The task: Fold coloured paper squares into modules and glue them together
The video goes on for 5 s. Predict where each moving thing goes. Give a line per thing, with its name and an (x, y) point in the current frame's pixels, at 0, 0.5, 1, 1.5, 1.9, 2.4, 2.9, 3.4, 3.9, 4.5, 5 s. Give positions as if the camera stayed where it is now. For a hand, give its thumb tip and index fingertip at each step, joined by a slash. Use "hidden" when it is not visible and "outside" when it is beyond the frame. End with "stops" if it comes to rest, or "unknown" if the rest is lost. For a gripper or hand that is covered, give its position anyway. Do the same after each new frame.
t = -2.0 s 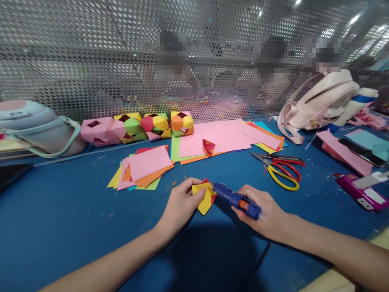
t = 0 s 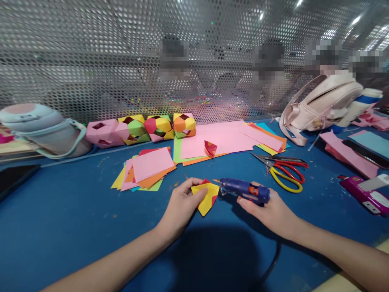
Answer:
yellow and red folded paper module: (207, 196) (206, 199) (211, 208) (212, 210) (211, 211) (213, 215) (217, 217) (214, 210) (213, 207) (215, 214) (212, 208)
blue hot glue gun: (244, 191) (250, 174) (251, 177) stops
left hand: (210, 188)/(206, 187) (209, 189)/(204, 188) (215, 197)/(211, 197) (210, 196)/(210, 197) (209, 196)/(209, 199) (215, 196)/(212, 201) (217, 203)/(217, 202) (213, 198)/(211, 202) (211, 196)/(216, 200) (215, 200)/(218, 207) (211, 197)/(213, 201)
right hand: (240, 200)/(242, 201) (246, 178)/(252, 178) (225, 208)/(226, 202) (218, 196)/(217, 197) (220, 198)/(211, 198) (223, 199)/(212, 201) (218, 200)/(217, 208) (218, 197)/(218, 205) (216, 197)/(219, 203) (218, 196)/(216, 204) (215, 199)/(220, 205)

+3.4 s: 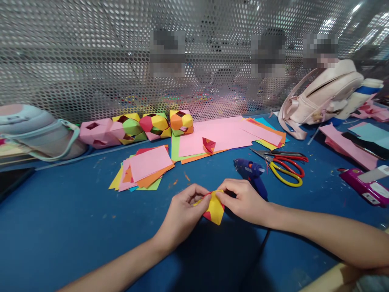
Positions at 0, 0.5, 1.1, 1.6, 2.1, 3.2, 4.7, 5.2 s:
yellow and red folded paper module: (214, 207) (213, 204) (215, 211) (212, 204) (207, 183) (220, 150) stops
blue hot glue gun: (251, 173) (251, 173) (251, 173) (251, 173) (251, 173) (251, 175) (52, 198) (52, 198)
left hand: (213, 195)/(211, 199) (211, 193)/(216, 197) (215, 197)/(219, 204) (211, 193)/(213, 198) (209, 173)/(207, 174) (234, 289)/outside unknown
right hand: (218, 194)/(218, 201) (216, 193)/(219, 199) (218, 193)/(216, 201) (215, 196)/(220, 201) (269, 202)/(265, 207) (252, 183)/(262, 188) (171, 261)/(167, 215) (220, 247)/(214, 195)

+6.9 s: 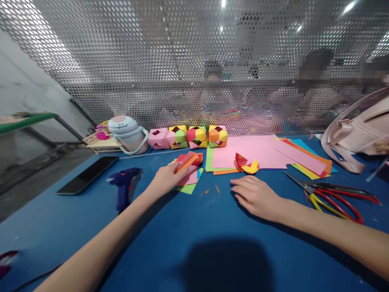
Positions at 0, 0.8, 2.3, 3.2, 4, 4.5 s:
stack of coloured paper squares: hidden (188, 169) (184, 166) (183, 163) (187, 167) (188, 172)
right hand: (237, 195)/(231, 193) (205, 168)/(202, 166) (194, 162)/(196, 165) (197, 183)/(203, 181) (200, 171)/(198, 173) (199, 182)/(199, 183)

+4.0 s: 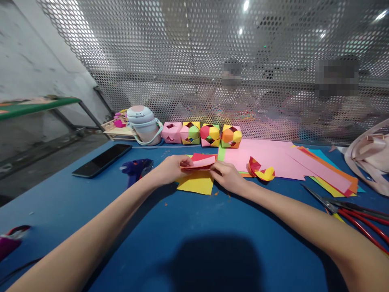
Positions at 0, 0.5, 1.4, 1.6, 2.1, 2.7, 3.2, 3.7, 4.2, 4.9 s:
stack of coloured paper squares: (199, 165) (200, 171) (203, 175) (205, 175) (204, 173) (197, 177) stops
pink paper square: hidden hidden (202, 203) (202, 208) (256, 221) (276, 214) (279, 227) (279, 230) stops
left hand: (191, 170)/(192, 170) (194, 192)/(202, 168) (210, 186)/(203, 183) (208, 191)/(204, 184) (212, 187)/(206, 177) (257, 200)/(257, 192) (259, 207)/(264, 204) (259, 211)/(264, 213) (257, 212)/(262, 217) (256, 213)/(262, 217)
right hand: (212, 171)/(210, 173) (210, 182)/(210, 183) (221, 203)/(217, 203) (222, 209)/(216, 212) (289, 237)/(275, 234) (309, 219)/(291, 208) (292, 216)/(287, 218) (294, 229)/(289, 232) (293, 241)/(292, 248) (297, 251)/(298, 255)

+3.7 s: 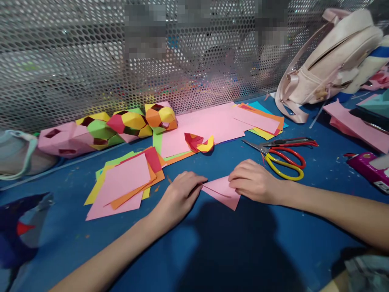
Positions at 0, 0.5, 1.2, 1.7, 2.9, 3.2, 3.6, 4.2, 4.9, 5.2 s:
left hand: (202, 184)/(209, 183) (200, 187)/(208, 187) (199, 188)/(208, 188) (199, 189)/(208, 188) (196, 185)/(203, 185) (227, 217)/(228, 209) (227, 203)/(213, 204) (231, 202)/(230, 201) (230, 202)/(219, 199) (232, 203)/(215, 201)
right hand: (234, 185)/(232, 189) (234, 195)/(238, 199) (239, 200)/(243, 202) (241, 202)/(246, 204) (242, 203)/(246, 203) (243, 205)/(246, 205) (242, 205)/(245, 206) (234, 197)/(230, 195) (251, 183)/(247, 181) (258, 187)/(253, 182)

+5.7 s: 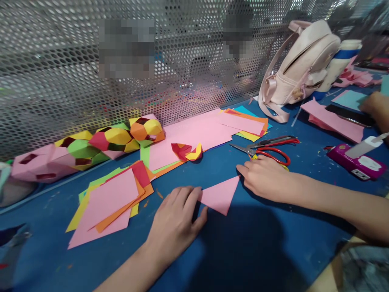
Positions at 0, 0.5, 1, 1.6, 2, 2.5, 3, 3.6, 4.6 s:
pink paper square: (220, 195) (222, 197) (221, 198) (212, 212) (205, 216) (201, 224) (199, 219) (205, 198) (200, 206)
scissors with red and yellow handles: (265, 156) (265, 156) (265, 156) (265, 156) (265, 156) (265, 156) (265, 156) (265, 156) (255, 180)
left hand: (204, 205)/(203, 191) (208, 207)/(216, 206) (206, 214)/(212, 212) (208, 199)/(211, 199) (205, 196)/(209, 194) (200, 188)/(199, 193) (191, 183)/(190, 191) (203, 192)/(199, 186) (194, 183)/(190, 176)
right hand: (244, 178)/(246, 176) (241, 170)/(228, 168) (228, 176)/(222, 162) (219, 187)/(212, 175) (210, 195)/(214, 200) (208, 204)/(213, 212) (210, 203)/(210, 207) (214, 188)/(216, 192) (249, 190)/(242, 170)

